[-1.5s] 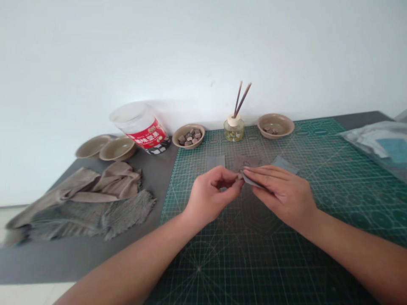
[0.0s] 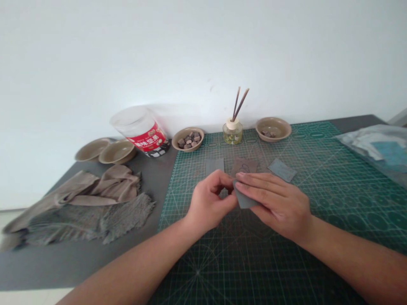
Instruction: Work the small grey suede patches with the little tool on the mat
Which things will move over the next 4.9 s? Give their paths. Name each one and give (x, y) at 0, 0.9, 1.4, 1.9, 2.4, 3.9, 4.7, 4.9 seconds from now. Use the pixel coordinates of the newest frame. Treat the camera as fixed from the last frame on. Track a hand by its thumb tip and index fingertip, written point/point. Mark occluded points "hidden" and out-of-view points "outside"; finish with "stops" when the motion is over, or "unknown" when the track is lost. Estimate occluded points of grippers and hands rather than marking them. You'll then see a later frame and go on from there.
grey sandpaper patch: (245, 197) (244, 193) (251, 179) (246, 185) (248, 177) (248, 183) (243, 191) (250, 176)
small brown wooden bead: (233, 184) (234, 183) (235, 180) (236, 182) (231, 176) (236, 180) stops
left hand: (239, 192)/(234, 192) (238, 190)/(230, 192) (238, 189)/(233, 188) (239, 189)/(234, 190) (236, 184)/(227, 185) (242, 187)/(236, 185) (237, 186)/(236, 184) (240, 186)/(233, 185)
right hand: (250, 197)/(235, 185) (252, 194)/(236, 179) (254, 181)/(242, 170) (251, 189)/(236, 178) (249, 183)/(249, 179) (252, 189)/(241, 181) (252, 193)/(238, 186) (259, 180)/(249, 174)

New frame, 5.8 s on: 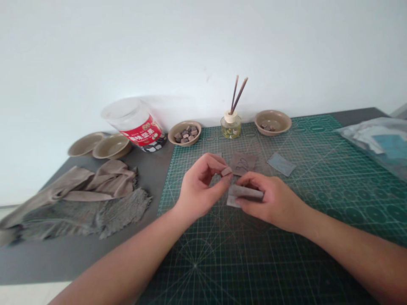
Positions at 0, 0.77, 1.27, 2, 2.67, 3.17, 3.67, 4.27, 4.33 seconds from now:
grey sandpaper patch: (242, 196) (239, 205) stops
small brown wooden bead: (226, 171) (242, 198) (240, 202) (240, 202) (240, 201) (243, 200) (245, 201) (247, 204) (247, 204)
left hand: (234, 178)/(226, 175) (238, 202)/(234, 197) (237, 213)/(232, 203) (238, 216)/(235, 200) stops
right hand: (239, 200)/(235, 190) (247, 206)/(248, 205) (245, 209)/(248, 213) (243, 210)/(245, 212) (244, 209)/(247, 211) (245, 208)/(248, 209) (248, 208)/(249, 209) (253, 211)/(255, 214) (254, 212)/(255, 214)

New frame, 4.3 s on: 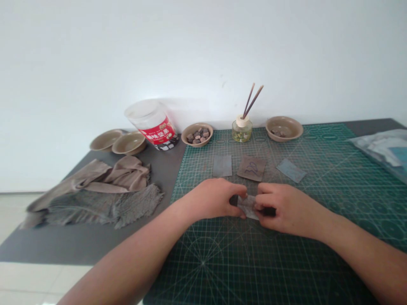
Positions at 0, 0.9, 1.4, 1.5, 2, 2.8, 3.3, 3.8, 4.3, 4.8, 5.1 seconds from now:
right hand: (262, 216)/(264, 218) (259, 218)/(258, 220) (259, 218)/(254, 219) (258, 218)/(254, 219) (257, 218)/(254, 219) (257, 219)/(254, 219) (257, 219)/(256, 219) (257, 218)/(256, 219) (255, 216)/(256, 217) (254, 211)/(255, 213) (253, 211)/(255, 213)

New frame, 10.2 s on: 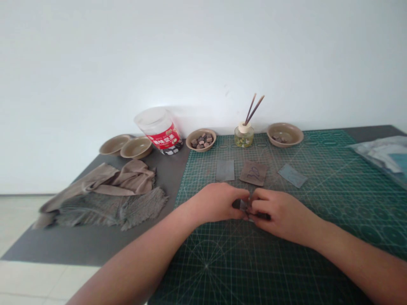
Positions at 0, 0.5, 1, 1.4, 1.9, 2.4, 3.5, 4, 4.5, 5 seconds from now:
small brown wooden bead: (250, 210) (250, 211) (250, 211) (250, 211) (250, 211) (250, 210) (253, 211) (260, 211) (261, 207) (255, 208)
right hand: (253, 217)/(255, 219) (254, 217)/(254, 219) (253, 217)/(255, 220) (254, 217)/(255, 220) (254, 217)/(254, 219) (254, 217)/(255, 220) (256, 216)/(261, 220) (261, 216)/(264, 219) (265, 213)/(266, 216) (261, 214)/(263, 219)

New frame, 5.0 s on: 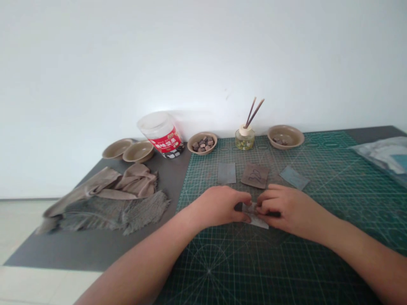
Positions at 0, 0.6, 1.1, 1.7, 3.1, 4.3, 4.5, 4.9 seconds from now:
small brown wooden bead: (257, 210) (262, 219) (255, 211) (262, 210) (256, 212) (263, 208) (255, 211) (257, 207)
right hand: (264, 217)/(266, 221) (269, 225)/(269, 231) (263, 219)/(265, 222) (265, 215)/(268, 219) (264, 218)/(266, 222) (265, 218)/(268, 221) (262, 216)/(265, 220) (262, 213)/(264, 217)

